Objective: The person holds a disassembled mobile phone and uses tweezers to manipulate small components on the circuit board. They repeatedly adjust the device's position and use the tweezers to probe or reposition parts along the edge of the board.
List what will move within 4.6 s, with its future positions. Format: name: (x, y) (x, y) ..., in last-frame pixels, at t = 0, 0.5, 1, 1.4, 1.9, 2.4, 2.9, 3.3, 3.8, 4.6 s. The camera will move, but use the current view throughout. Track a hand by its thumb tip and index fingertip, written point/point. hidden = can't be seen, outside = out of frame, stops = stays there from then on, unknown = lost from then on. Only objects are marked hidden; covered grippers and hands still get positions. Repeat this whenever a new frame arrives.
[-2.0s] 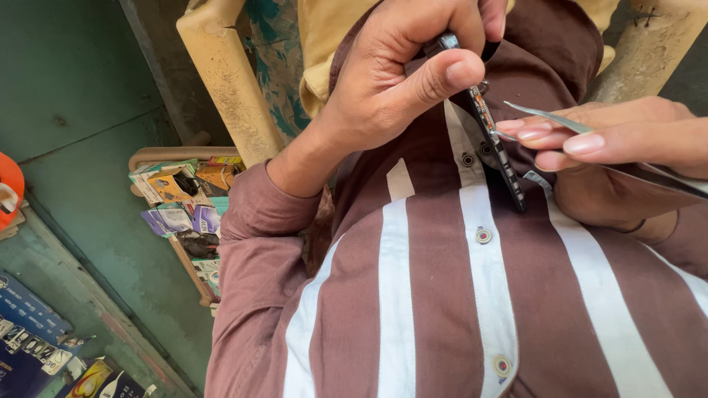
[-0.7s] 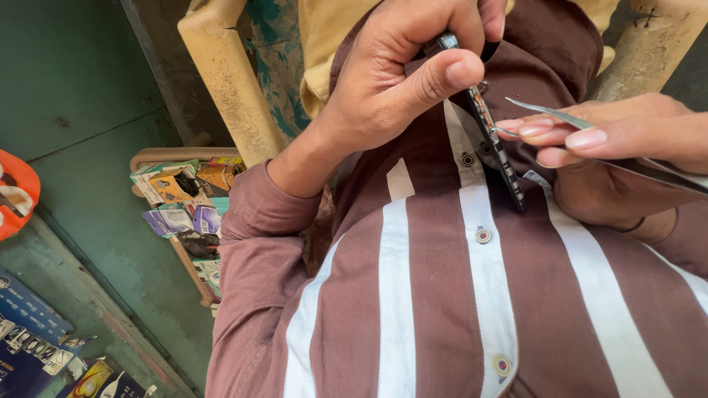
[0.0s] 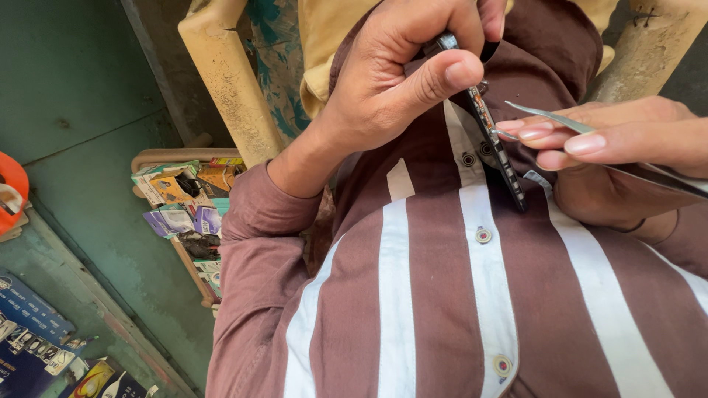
metal tweezers: (625, 158) (625, 158) (625, 162) (624, 160) (627, 159) (625, 159) (625, 159) (604, 181) (631, 193) (623, 192)
left hand: (471, 73)/(470, 68) (467, 74)/(470, 69) (469, 74)/(469, 68) (471, 72)/(471, 68) (470, 73)/(471, 68) (468, 78)/(470, 72) (471, 78)/(468, 75) (462, 90)/(463, 75) (458, 123)/(469, 91) (456, 126)/(465, 97)
right hand: (591, 148)/(552, 161) (592, 149)/(555, 161) (583, 160)/(553, 155) (581, 160)/(552, 158) (585, 148)/(551, 161) (590, 153)/(554, 161) (605, 164)/(573, 154) (559, 181)/(549, 164) (550, 192)/(567, 168) (547, 204)/(559, 170)

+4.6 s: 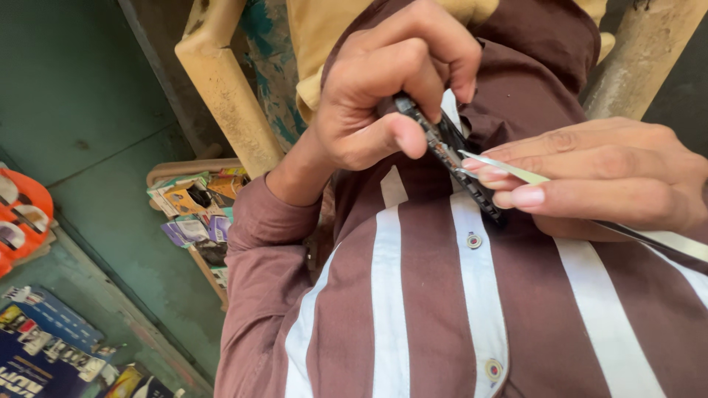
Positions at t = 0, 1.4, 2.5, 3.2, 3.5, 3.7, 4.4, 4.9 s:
disassembled black mobile phone: (449, 155) (423, 147) stops
metal tweezers: (592, 206) (627, 122) (597, 160) (597, 171) (600, 170) (601, 169) (602, 155) (602, 154)
left hand: (408, 156)/(430, 116) (413, 93)/(414, 93) (412, 89)/(409, 98) (412, 93)/(413, 97) stops
right hand: (524, 215)/(522, 189) (627, 155)/(632, 101) (517, 139)/(558, 133) (519, 145)/(552, 137) (520, 143)/(552, 138) (520, 142)/(554, 137) (522, 133)/(559, 126) (522, 134)/(558, 126)

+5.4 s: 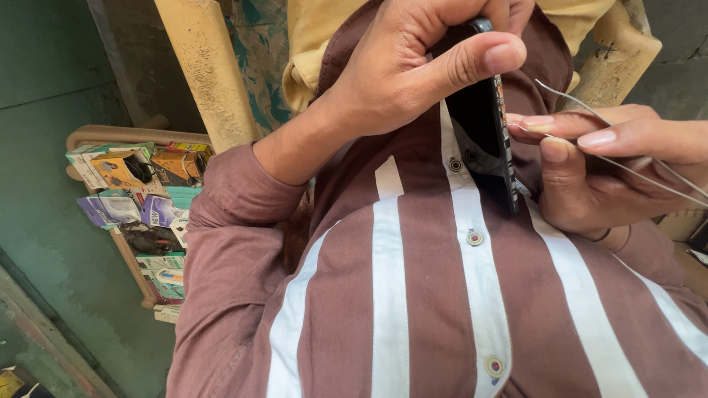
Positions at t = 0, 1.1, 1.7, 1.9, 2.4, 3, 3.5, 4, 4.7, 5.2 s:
metal tweezers: (631, 155) (625, 166) (629, 152) (627, 155) (627, 157) (626, 156) (627, 154) (623, 169) (628, 167) (620, 171)
right hand: (558, 131)/(594, 124) (551, 139)/(588, 135) (558, 130)/(600, 120) (555, 132)/(593, 125) (557, 134)/(595, 125) (554, 135)/(589, 119) (557, 138)/(589, 124) (553, 138)/(583, 140) (558, 139)/(586, 139) (543, 131)/(541, 122)

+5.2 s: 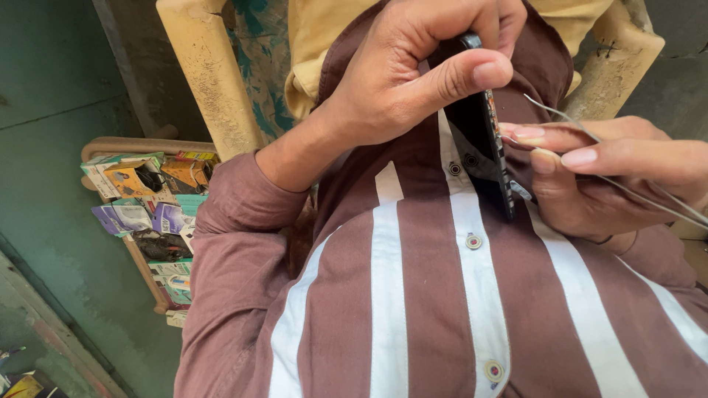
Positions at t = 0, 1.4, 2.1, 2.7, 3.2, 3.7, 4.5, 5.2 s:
disassembled black mobile phone: (482, 125) (484, 130) (485, 130) (484, 129) (485, 130) (496, 134) (508, 138) (505, 132)
metal tweezers: (619, 175) (617, 181) (617, 180) (614, 179) (614, 180) (643, 153) (668, 121) (639, 159)
left hand: (501, 74)/(470, 75) (498, 85)/(472, 82) (503, 88)/(470, 83) (503, 83)/(471, 82) (503, 85)/(473, 83) (502, 96)/(469, 84) (483, 125)/(476, 98) (471, 131)/(477, 100)
right hand: (540, 136)/(538, 127) (534, 149)/(545, 155) (541, 143)/(537, 130) (540, 157)/(554, 162) (542, 166)/(564, 168) (589, 152)/(616, 135) (658, 164)/(682, 137) (666, 174)/(638, 158)

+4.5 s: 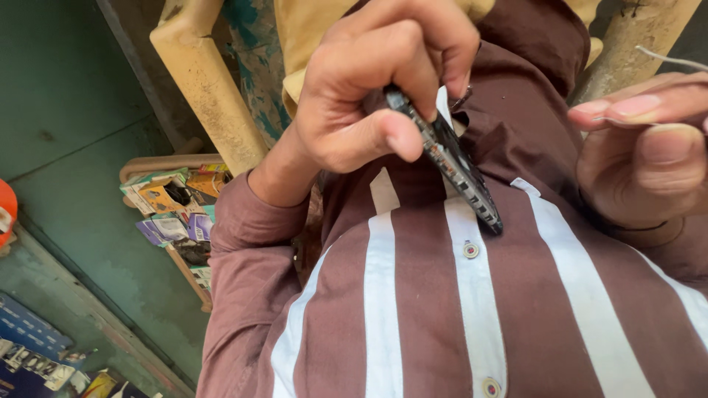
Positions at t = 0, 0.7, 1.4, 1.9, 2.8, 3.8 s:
disassembled black mobile phone: (446, 157) (443, 150) (444, 146) (443, 141) (444, 132) (446, 131)
metal tweezers: (680, 88) (655, 132) (654, 106) (613, 114) (588, 210) (599, 209)
left hand: (401, 155)/(420, 111) (393, 161)/(421, 112) (397, 162)/(423, 118) (403, 151)/(425, 110) (423, 97)/(422, 83) (438, 95)/(417, 90)
right hand: (673, 140)/(698, 107) (689, 148)/(654, 132) (701, 138)/(661, 103) (640, 140)/(601, 132) (573, 206)/(534, 178) (557, 197)/(547, 177)

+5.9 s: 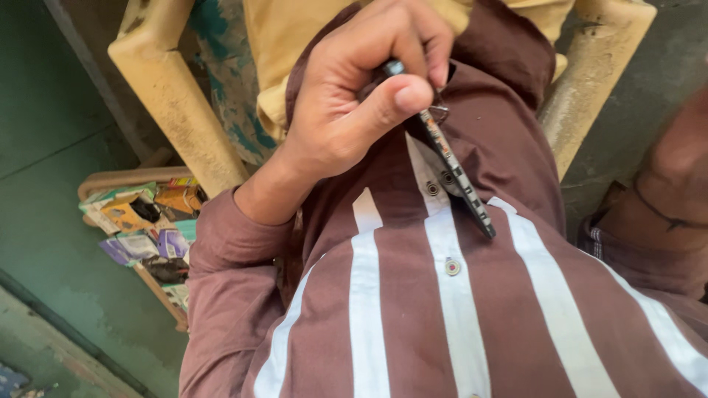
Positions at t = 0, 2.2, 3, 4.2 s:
metal tweezers: hidden hidden (622, 55) (561, 128)
left hand: (422, 94)/(409, 97) (434, 89)/(415, 83) (449, 62)/(423, 81) (438, 67)/(426, 94)

